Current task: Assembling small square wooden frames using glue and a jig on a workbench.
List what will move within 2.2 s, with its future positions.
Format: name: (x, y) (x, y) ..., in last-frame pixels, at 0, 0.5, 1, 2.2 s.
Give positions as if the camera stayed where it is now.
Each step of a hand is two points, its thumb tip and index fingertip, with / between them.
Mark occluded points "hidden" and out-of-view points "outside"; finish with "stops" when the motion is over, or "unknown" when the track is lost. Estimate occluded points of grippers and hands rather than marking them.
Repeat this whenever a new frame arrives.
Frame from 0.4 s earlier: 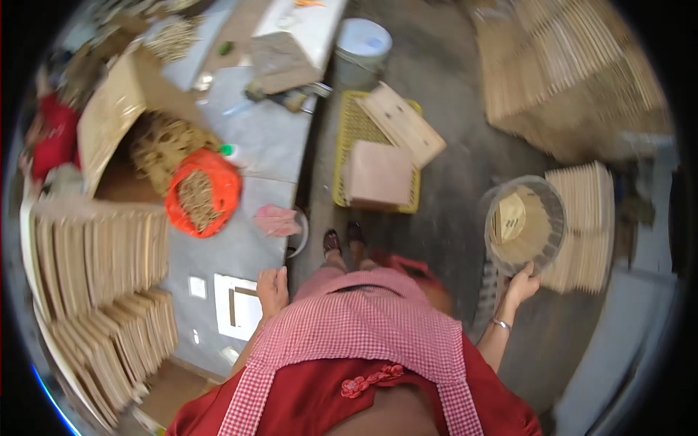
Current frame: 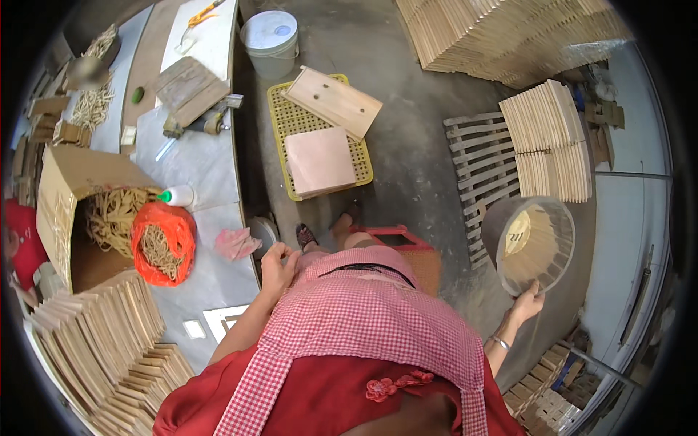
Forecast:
translucent plastic bucket: (532, 244) (519, 178) (490, 101) (280, 12)
left hand: (297, 253)/(289, 256) (342, 216)/(334, 223) (397, 161)/(395, 168) (454, 107)/(462, 108)
right hand: (536, 281)/(534, 281) (535, 206)/(533, 209) (512, 119)/(513, 119) (302, 0)/outside

